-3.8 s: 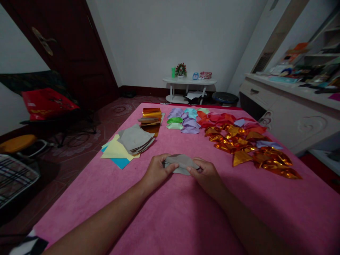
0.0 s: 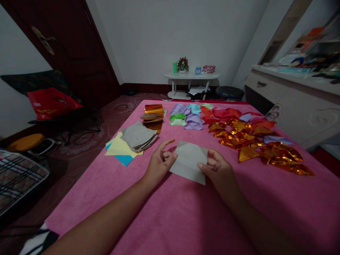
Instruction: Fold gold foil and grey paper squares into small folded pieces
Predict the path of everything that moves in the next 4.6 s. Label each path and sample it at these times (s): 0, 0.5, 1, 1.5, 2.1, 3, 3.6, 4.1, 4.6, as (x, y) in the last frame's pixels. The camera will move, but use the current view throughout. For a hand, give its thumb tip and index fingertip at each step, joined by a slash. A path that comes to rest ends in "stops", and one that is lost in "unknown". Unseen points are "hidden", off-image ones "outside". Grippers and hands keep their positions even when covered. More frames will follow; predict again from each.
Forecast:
gold foil paper square with grey back: (190, 162) (192, 159) (186, 165) (194, 202) (176, 176) (172, 179) (176, 173) stops
left hand: (179, 155)/(175, 142) (186, 170)/(185, 151) (182, 160)/(180, 146) (191, 190)/(196, 153) (177, 168)/(177, 150) (159, 201)/(173, 182) (172, 173)/(169, 179) (172, 172)/(171, 161) (175, 182)/(169, 167)
right hand: (199, 162)/(200, 151) (201, 160)/(205, 149) (194, 169)/(193, 156) (189, 173)/(191, 175) (189, 178)/(192, 185) (190, 187)/(189, 186) (192, 179)/(193, 183) (192, 180)/(191, 165) (190, 179)/(189, 163)

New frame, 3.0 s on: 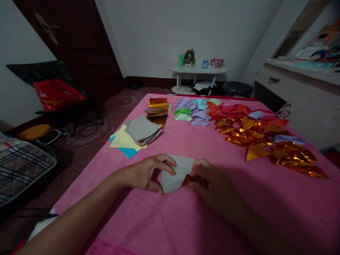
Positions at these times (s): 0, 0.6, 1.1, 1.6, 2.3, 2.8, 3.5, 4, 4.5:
gold foil paper square with grey back: (177, 174) (181, 168) (181, 168) (180, 168) (179, 175) (177, 171) (184, 165) (183, 161) (183, 162)
left hand: (163, 195)/(178, 176) (177, 168)/(173, 173) (176, 167)/(176, 156) (179, 177)/(173, 162) (172, 178)/(176, 171) (170, 168)/(178, 167) (182, 165)/(181, 161) (182, 180)/(191, 176) (171, 183)/(189, 177)
right hand: (195, 183)/(194, 181) (196, 175)/(198, 179) (197, 175)/(196, 161) (195, 175)/(194, 159) (191, 178)/(186, 165) (191, 179)/(185, 183) (190, 176)/(183, 177) (196, 177)/(187, 177) (202, 185)/(190, 178)

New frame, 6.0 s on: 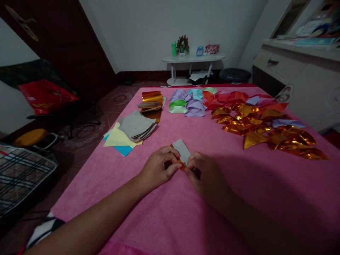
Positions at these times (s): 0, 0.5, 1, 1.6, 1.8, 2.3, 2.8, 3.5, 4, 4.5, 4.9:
left hand: (180, 165)/(180, 169) (179, 165)/(177, 169) (177, 165)/(176, 169) (180, 170)/(183, 167) (181, 168)/(183, 168) (182, 173)/(186, 168) (176, 167)/(185, 162) (175, 168)/(185, 166) (176, 168)/(186, 166) (176, 169)/(186, 165) (179, 169)/(188, 166)
right hand: (190, 169)/(190, 174) (190, 168)/(192, 174) (189, 169)/(190, 173) (190, 171)/(187, 175) (191, 172)/(187, 175) (203, 167)/(189, 163) (202, 164)/(187, 160) (197, 160)/(187, 161) (191, 158)/(188, 162) (191, 156)/(191, 159) (191, 156)/(192, 158)

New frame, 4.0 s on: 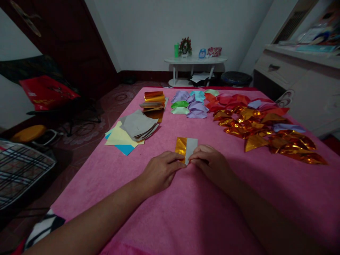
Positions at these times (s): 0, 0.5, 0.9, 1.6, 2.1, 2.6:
left hand: (177, 168)/(188, 167) (177, 169)/(188, 166) (181, 170)/(190, 167) (189, 164)/(185, 164) (191, 163)/(179, 143) (194, 165)/(189, 147)
right hand: (192, 159)/(190, 163) (193, 157)/(192, 160) (193, 157)/(193, 159) (198, 158)/(196, 156) (198, 158)/(195, 147) (196, 157)/(196, 143)

